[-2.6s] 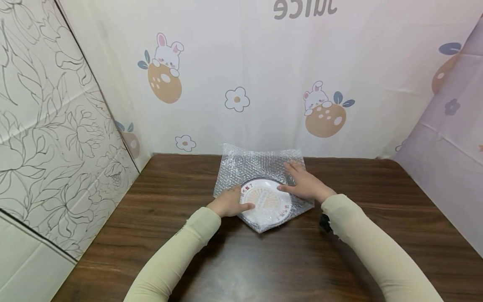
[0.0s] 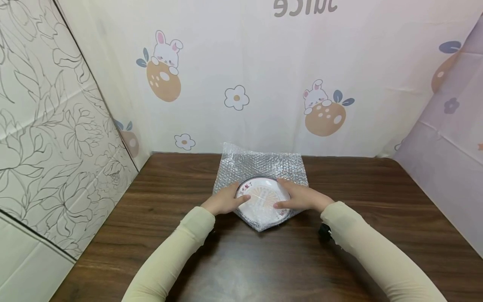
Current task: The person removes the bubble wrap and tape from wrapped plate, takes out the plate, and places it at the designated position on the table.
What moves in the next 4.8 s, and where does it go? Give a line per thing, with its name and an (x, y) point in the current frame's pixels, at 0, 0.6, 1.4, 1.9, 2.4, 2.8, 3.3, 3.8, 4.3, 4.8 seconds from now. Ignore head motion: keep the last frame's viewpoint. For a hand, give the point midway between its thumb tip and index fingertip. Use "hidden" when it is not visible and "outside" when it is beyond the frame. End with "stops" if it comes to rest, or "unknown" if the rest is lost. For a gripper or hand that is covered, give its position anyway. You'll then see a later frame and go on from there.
clear bubble wrap sheet: (262, 185) (262, 185) (262, 185) (263, 184) (263, 185) (263, 186) (264, 186) (266, 188) (266, 191) (268, 194)
right hand: (284, 192) (283, 192) (280, 185) (283, 183) (291, 184) (300, 189) (314, 197) (327, 206) (321, 216) (314, 226)

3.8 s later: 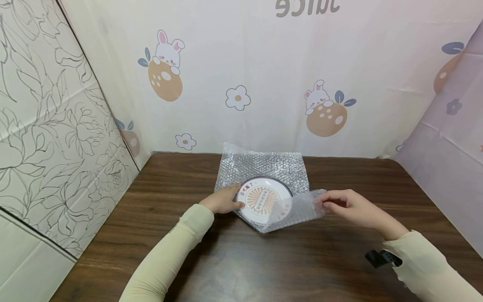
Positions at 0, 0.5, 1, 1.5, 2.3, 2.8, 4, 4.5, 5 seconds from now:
clear bubble wrap sheet: (266, 189) (267, 191) (269, 194) (269, 198) stops
right hand: (328, 207) (322, 217) (315, 227) (314, 231) (316, 235) (314, 224) (301, 206) stops

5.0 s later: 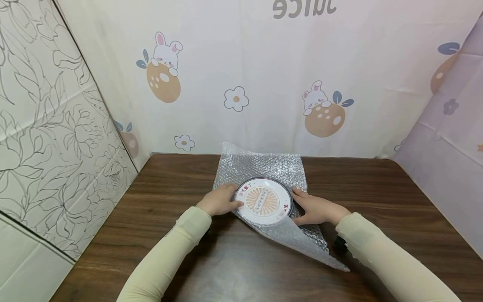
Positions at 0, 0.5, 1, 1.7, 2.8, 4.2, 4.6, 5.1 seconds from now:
clear bubble wrap sheet: (267, 201) (267, 201) (267, 202) (268, 204) (267, 209) (266, 217) stops
left hand: (247, 195) (249, 192) (246, 197) (239, 197) (225, 205) (230, 226) (233, 228) (235, 228)

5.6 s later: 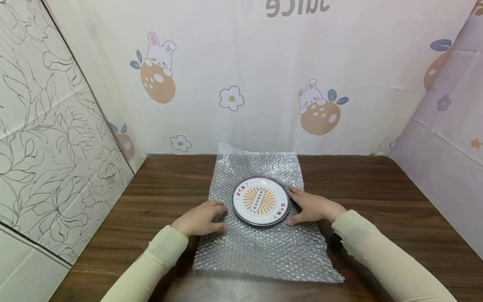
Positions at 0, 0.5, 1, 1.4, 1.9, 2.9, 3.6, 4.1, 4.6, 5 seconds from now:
white plate with orange sunburst pattern: (260, 200) (260, 200) (260, 200) (260, 200) (260, 200) (260, 201) (261, 201) (265, 198) (280, 191) (304, 185)
left hand: (234, 219) (236, 206) (239, 209) stops

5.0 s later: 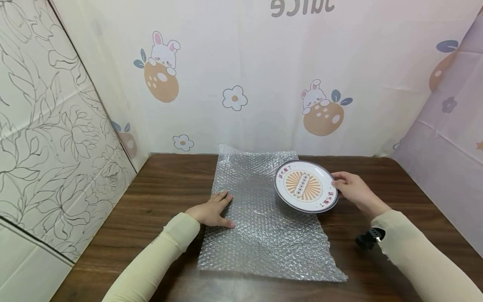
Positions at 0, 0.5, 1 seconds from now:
white plate with orange sunburst pattern: (306, 186) (333, 186) (348, 192)
right hand: (340, 179) (368, 182) (384, 188)

